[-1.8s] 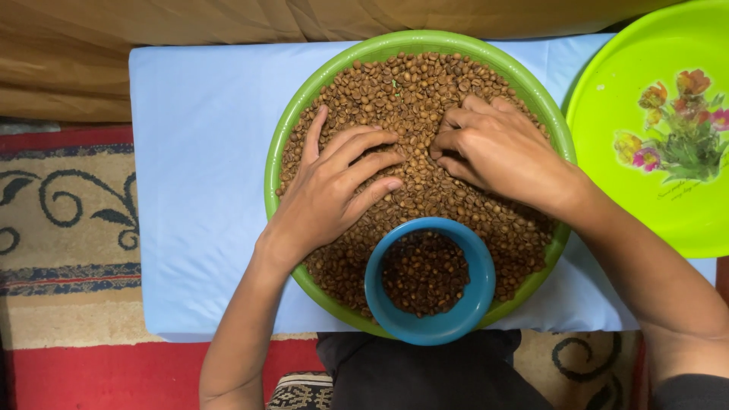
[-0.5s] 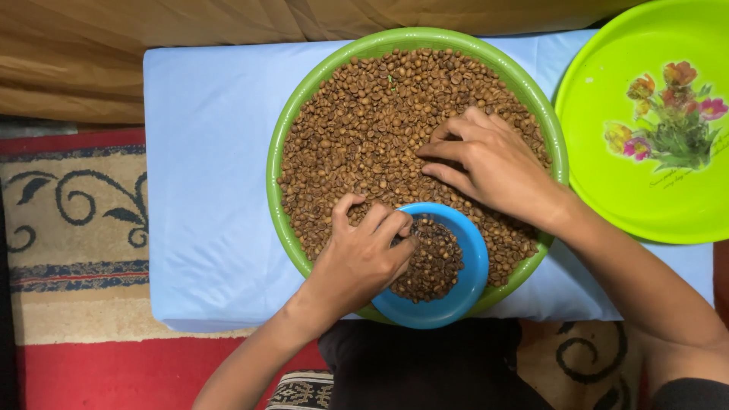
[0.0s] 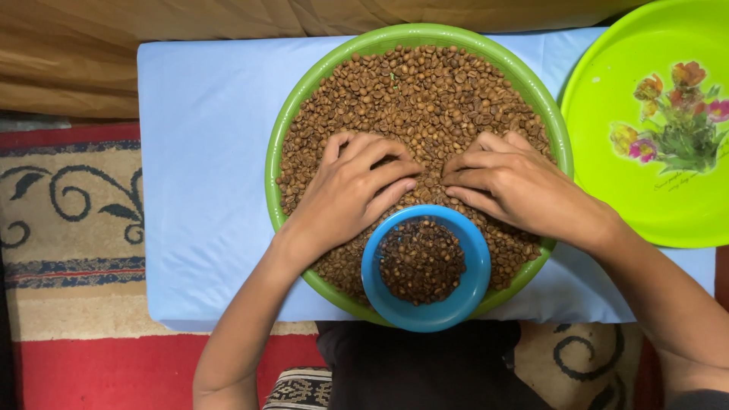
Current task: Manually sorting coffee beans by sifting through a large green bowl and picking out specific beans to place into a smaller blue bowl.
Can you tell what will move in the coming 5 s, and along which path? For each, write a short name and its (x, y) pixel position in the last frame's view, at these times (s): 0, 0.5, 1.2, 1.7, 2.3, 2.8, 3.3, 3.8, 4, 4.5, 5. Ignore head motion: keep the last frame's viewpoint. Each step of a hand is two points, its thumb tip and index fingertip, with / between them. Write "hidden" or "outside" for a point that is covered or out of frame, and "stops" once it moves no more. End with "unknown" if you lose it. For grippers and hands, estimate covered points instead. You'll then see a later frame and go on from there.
small bunch of coffee beans: hidden hidden hidden (427, 151) (454, 205) (459, 211) (433, 239) hidden hidden hidden hidden
left hand: (411, 189)/(414, 173) (397, 182)/(395, 176) (378, 189)/(374, 190) (384, 162)/(385, 153) (388, 145)/(386, 143) (391, 147)/(387, 140) (399, 211)/(396, 186) (387, 267)/(394, 253) (398, 268)/(406, 250) (375, 142)/(375, 130) (360, 157)/(361, 161)
right hand: (450, 196)/(447, 180) (426, 167)/(425, 153) (428, 166)/(425, 155) (433, 160)/(433, 146) (457, 209)/(454, 199) (466, 221)/(461, 209) (436, 247)/(433, 238) (449, 238)/(439, 224) (431, 189)/(425, 172) (399, 145)/(403, 137) (440, 167)/(440, 158)

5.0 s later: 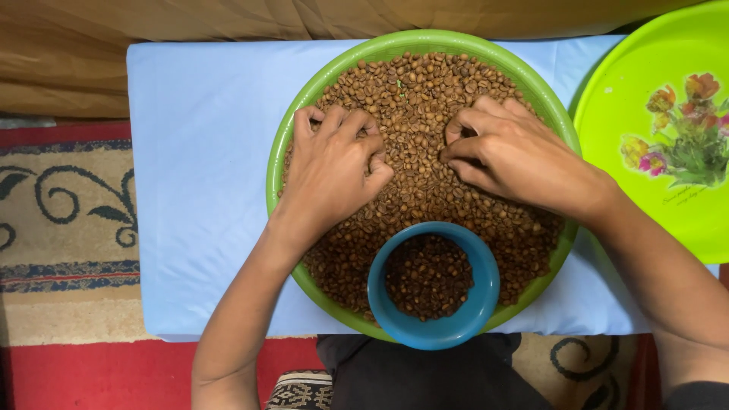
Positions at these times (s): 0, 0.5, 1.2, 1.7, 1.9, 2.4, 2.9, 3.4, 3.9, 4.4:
left hand: (374, 157)/(373, 161) (398, 140)/(398, 139) (400, 149)/(414, 131) (388, 171)/(398, 163) (384, 179)/(389, 171) (411, 177)/(412, 156) (416, 183)/(404, 177) (408, 184)/(401, 178) (433, 186)/(433, 148) (419, 199)/(418, 188)
right hand: (453, 169)/(453, 159) (438, 151)/(438, 136) (433, 149)/(432, 139) (429, 143)/(429, 134) (433, 143)/(433, 134) (431, 147)/(429, 137) (450, 145)/(452, 136) (484, 164)/(482, 153) (476, 213)/(471, 197) (455, 157)/(443, 140)

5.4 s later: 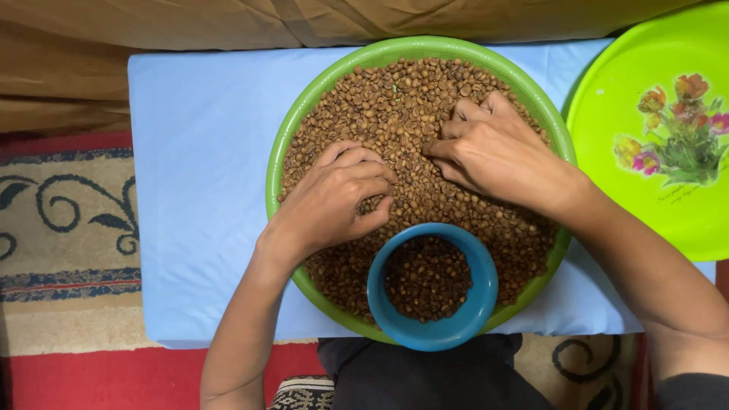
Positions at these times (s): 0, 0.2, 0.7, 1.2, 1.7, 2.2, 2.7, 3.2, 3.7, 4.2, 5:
small bunch of coffee beans: hidden hidden hidden hidden (475, 146) (473, 169) (469, 211) (450, 262) hidden hidden hidden
left hand: (385, 199)/(386, 192) (384, 200)/(386, 195) (391, 199)/(386, 199) (391, 197)/(388, 195) (386, 200)/(389, 190) (402, 186)/(409, 171) (419, 157)/(417, 154) (417, 162)/(413, 162) (398, 183)/(389, 180) (398, 187)/(391, 182) (396, 164)/(393, 152)
right hand: (440, 169)/(434, 144) (440, 160)/(432, 144) (425, 160)/(428, 151) (434, 157)/(443, 142) (473, 161)/(469, 151) (479, 181)/(473, 166) (477, 219)/(467, 209) (461, 274)/(450, 264) (439, 160)/(438, 152) (443, 147)/(434, 145) (431, 153)/(434, 148)

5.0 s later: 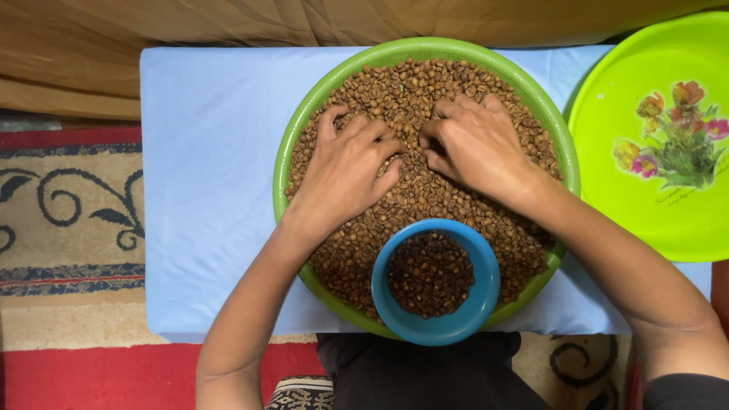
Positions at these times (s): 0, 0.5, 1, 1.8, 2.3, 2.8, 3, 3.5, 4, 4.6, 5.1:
left hand: (398, 160)/(395, 149) (399, 161)/(395, 147) (381, 172)/(384, 165) (379, 177)/(390, 164) (387, 183)/(393, 175) (392, 182)/(394, 176) (395, 183)/(399, 169) (407, 232)/(402, 230) (415, 263)/(417, 259) (413, 236)/(413, 227) (407, 153)/(409, 151)
right hand: (432, 152)/(435, 146) (435, 148)/(433, 142) (428, 153)/(428, 151) (451, 193)/(439, 178) (434, 264)/(432, 262) (463, 255)/(456, 239) (461, 189)/(459, 170) (428, 173)/(421, 149) (410, 179)/(401, 160) (433, 168)/(415, 145) (451, 161)/(445, 149)

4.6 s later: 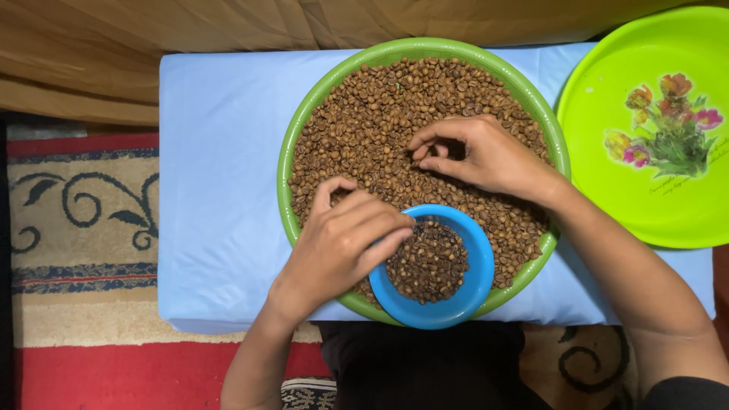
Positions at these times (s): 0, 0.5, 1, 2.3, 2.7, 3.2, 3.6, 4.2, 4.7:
left hand: (410, 234)/(410, 226) (405, 154)/(407, 153) (413, 159)/(414, 154) (414, 259)/(416, 256) (409, 237)/(410, 233) (391, 198)/(390, 168) (389, 178)/(392, 157) (339, 181)/(344, 155) (356, 181)/(360, 136)
right hand: (430, 168)/(412, 146) (448, 161)/(443, 149) (459, 165)/(457, 152) (423, 186)/(422, 183) (412, 188)/(415, 182) (462, 196)/(449, 164) (438, 174)/(410, 156) (454, 168)/(450, 159) (383, 180)/(369, 165)

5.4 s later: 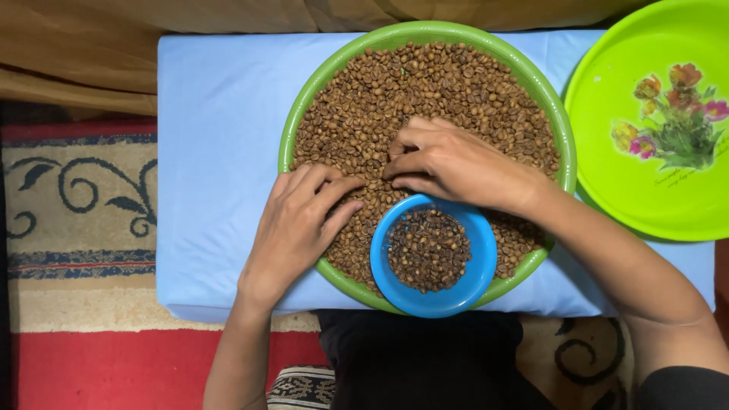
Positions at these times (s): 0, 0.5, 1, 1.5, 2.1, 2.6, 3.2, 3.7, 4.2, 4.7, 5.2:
brown coffee bean: hidden hidden hidden (382, 210) (388, 216) (365, 201) (377, 207) (408, 223) (420, 230) hidden hidden
left hand: (361, 205)/(361, 185) (382, 205)/(380, 193) (381, 205)/(373, 203) (379, 215)/(385, 206) (386, 219)/(387, 213) (362, 203)/(361, 195) (377, 211)/(376, 203) (407, 228)/(404, 220) (418, 233)/(416, 227) (388, 213)/(384, 202) (383, 207)/(375, 180)
right hand: (398, 181)/(395, 175) (393, 191)/(393, 179) (396, 188)/(393, 176) (397, 189)/(390, 185) (406, 188)/(389, 188) (392, 195)/(389, 195) (415, 184)/(408, 177) (440, 232)/(437, 223) (443, 246)/(441, 239) (467, 192)/(462, 175) (443, 192)/(434, 170)

